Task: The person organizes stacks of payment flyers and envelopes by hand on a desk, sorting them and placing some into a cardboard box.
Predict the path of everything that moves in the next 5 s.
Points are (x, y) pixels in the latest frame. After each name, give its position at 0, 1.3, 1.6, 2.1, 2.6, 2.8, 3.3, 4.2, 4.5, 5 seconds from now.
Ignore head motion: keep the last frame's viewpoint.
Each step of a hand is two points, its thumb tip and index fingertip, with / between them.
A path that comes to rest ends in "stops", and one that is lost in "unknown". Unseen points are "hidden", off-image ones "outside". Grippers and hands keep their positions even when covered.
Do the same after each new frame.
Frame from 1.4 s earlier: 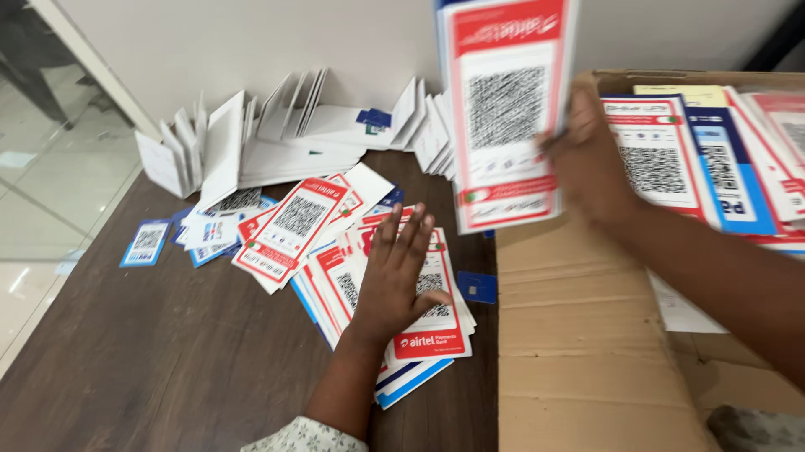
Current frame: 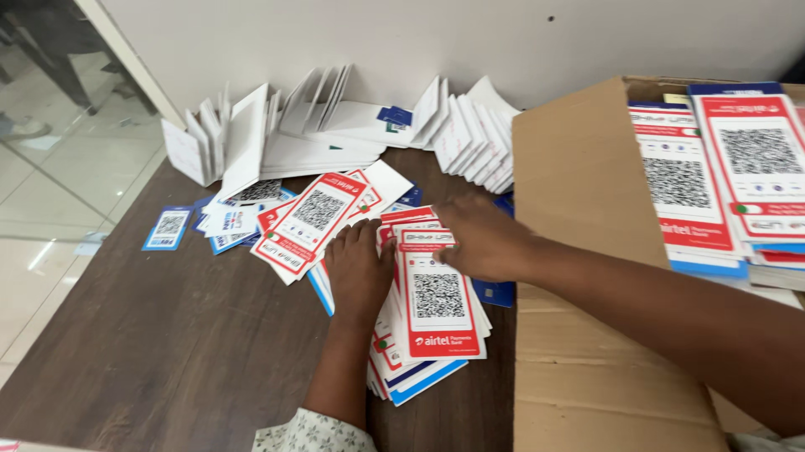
stack of red Airtel QR flyers: (438, 291) (425, 278) (424, 267) (412, 223) (405, 218) (395, 213) (395, 193) (709, 168) (687, 179) (685, 184)
left hand: (392, 242)/(376, 221) (403, 260)/(377, 255) (403, 254)/(365, 235) (395, 228)/(377, 216) (391, 230)/(386, 221) (384, 228)/(378, 217) (395, 228)/(389, 209) (472, 278)/(455, 230) stops
right hand: (439, 257)/(438, 210) (431, 268)/(451, 265) (435, 245)/(447, 228) (434, 207)/(430, 184) (427, 221)/(422, 194) (423, 226)/(420, 199) (439, 209)/(425, 194) (742, 177)/(745, 157) (688, 192)/(727, 187) (711, 177)/(748, 143)

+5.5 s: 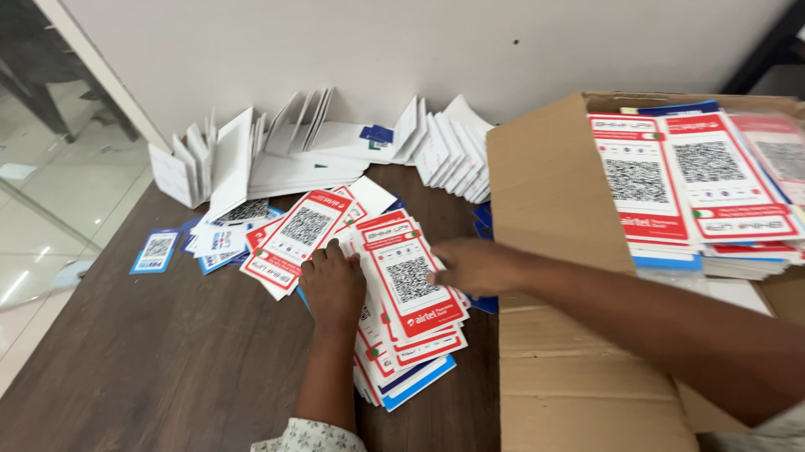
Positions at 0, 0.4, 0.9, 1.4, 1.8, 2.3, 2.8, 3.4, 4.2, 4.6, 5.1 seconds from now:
stack of red Airtel QR flyers: (410, 279) (405, 282) (416, 284) (423, 282) (423, 277) (392, 220) (392, 226) (662, 87) (721, 175) stops
left hand: (357, 258)/(336, 245) (398, 271)/(356, 247) (405, 265)/(376, 242) (406, 260)/(381, 240) (406, 260)/(394, 245) (367, 239)/(360, 224) (384, 239)/(384, 227) (420, 246)/(417, 239) (445, 268)/(436, 252) (400, 259)/(371, 231) (414, 273)/(374, 246)
right hand: (428, 279)/(434, 270) (412, 277)/(418, 256) (413, 275)/(430, 237) (418, 289)/(419, 250) (414, 279)/(424, 233) (411, 238)/(402, 228) (415, 235)/(404, 222) (696, 87)/(707, 54) (708, 168)/(750, 158) (441, 259)/(442, 222) (428, 287)/(437, 235)

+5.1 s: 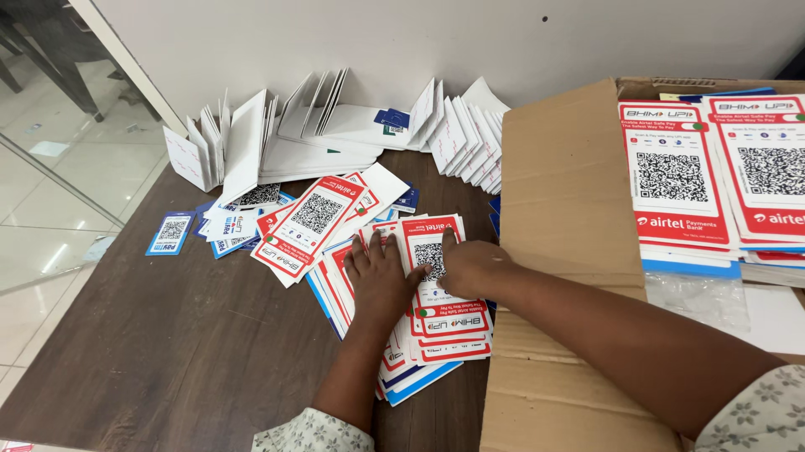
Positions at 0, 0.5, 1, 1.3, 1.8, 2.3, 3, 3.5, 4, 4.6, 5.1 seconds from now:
stack of red Airtel QR flyers: (438, 271) (439, 270) (427, 254) (411, 217) (419, 217) (661, 80) outside outside outside hidden hidden
left hand: (430, 268)/(390, 238) (422, 254)/(397, 231) (411, 250)/(387, 220) (399, 237)/(384, 216) (407, 237)/(398, 219) (410, 238)/(412, 214) (419, 234)/(420, 212) (419, 229)/(416, 211) (420, 269)/(391, 237) (425, 256)/(399, 242) (437, 274)/(404, 242)
right hand: (444, 284)/(456, 230) (436, 284)/(451, 229) (431, 260)/(452, 205) (434, 228)/(425, 220) (437, 224)/(425, 211) (677, 99)/(683, 75) outside outside (461, 300)/(469, 272) (436, 277)/(461, 262) (438, 283)/(455, 249)

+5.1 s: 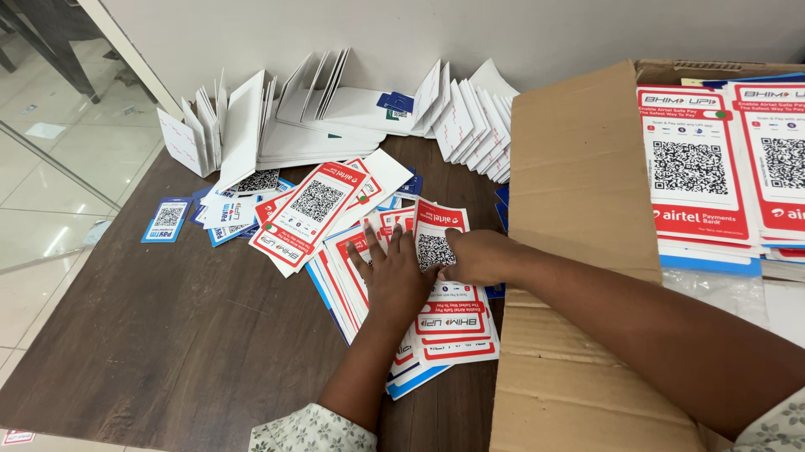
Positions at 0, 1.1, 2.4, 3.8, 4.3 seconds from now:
stack of red Airtel QR flyers: (444, 264) (414, 214) outside hidden hidden
left hand: (439, 268)/(405, 235) (392, 223)/(383, 210) (405, 225)/(414, 212) (417, 253)/(373, 221) (421, 256)/(375, 226)
right hand: (440, 279)/(459, 243) (436, 220)/(425, 209) outside (454, 256)/(459, 228) (432, 267)/(457, 232)

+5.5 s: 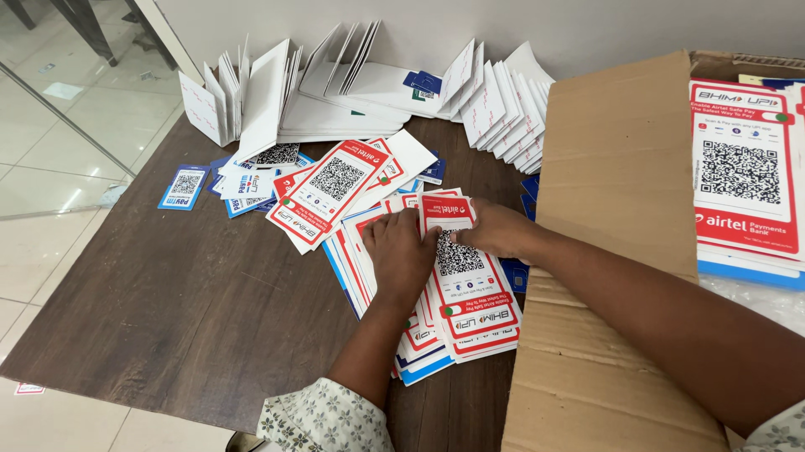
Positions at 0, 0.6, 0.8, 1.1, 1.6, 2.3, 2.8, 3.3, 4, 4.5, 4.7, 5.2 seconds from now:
stack of red Airtel QR flyers: (463, 264) (467, 266) (461, 261) (469, 269) (446, 227) (435, 189) (484, 114) (777, 139) (761, 154) stops
stack of red Airtel QR flyers: hidden hidden hidden hidden (504, 299) (504, 299) (504, 299) (504, 299) (504, 299) (504, 299) (504, 299) (493, 285)
left hand: (437, 232)/(415, 212) (465, 257)/(430, 198) (458, 248)/(415, 198) (447, 245)/(414, 207) (418, 201)/(396, 175) (425, 205)/(416, 189) (412, 214)/(408, 175) (463, 219)/(444, 185) (459, 219)/(440, 184) (437, 212)/(415, 187) (445, 231)/(413, 199) (454, 241)/(418, 209)
right hand: (451, 240)/(460, 219) (452, 242)/(464, 220) (452, 243)/(466, 218) (450, 246)/(457, 223) (454, 232)/(463, 194) (458, 206)/(446, 179) (528, 142)/(519, 118) outside (759, 258)/(773, 138) (742, 221)/(742, 146) (570, 225)/(560, 185) (485, 302)/(486, 235)

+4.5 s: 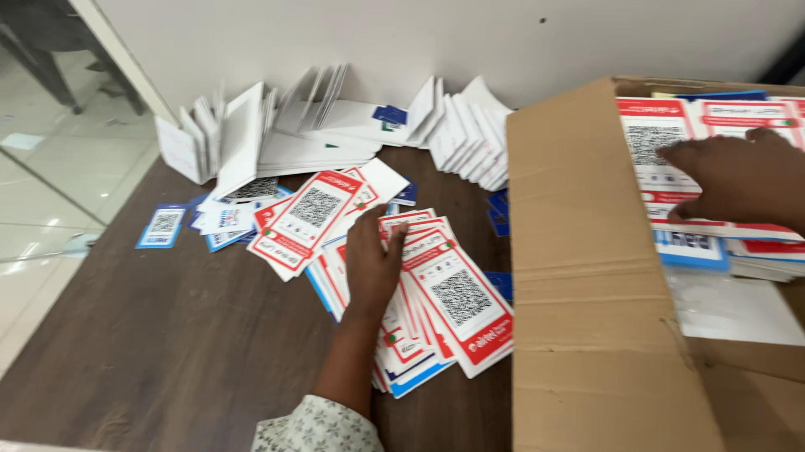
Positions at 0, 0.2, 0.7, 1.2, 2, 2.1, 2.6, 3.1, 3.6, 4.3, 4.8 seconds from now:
stack of red Airtel QR flyers: (460, 298) (460, 298) (458, 288) (453, 278) (415, 208) (416, 207) (412, 207) (481, 128) (782, 136) (757, 166) (735, 155)
left hand: (405, 228)/(383, 208) (414, 247)/(383, 220) (424, 256)/(389, 229) (417, 242)/(398, 229) (403, 227)/(389, 208) (400, 225)/(391, 210) (393, 222)/(390, 215) (402, 241)/(405, 210) (447, 256)/(429, 220) (419, 233)/(397, 209) (423, 246)/(393, 223)
right hand: (661, 215)/(652, 154) (520, 230)/(509, 196) (456, 309)/(453, 248) (439, 278)/(441, 207) (433, 211)/(423, 195) (431, 212)/(421, 198) (431, 222)/(416, 212) (521, 140)/(514, 136) outside (679, 151)/(687, 121) (443, 274)/(456, 256)

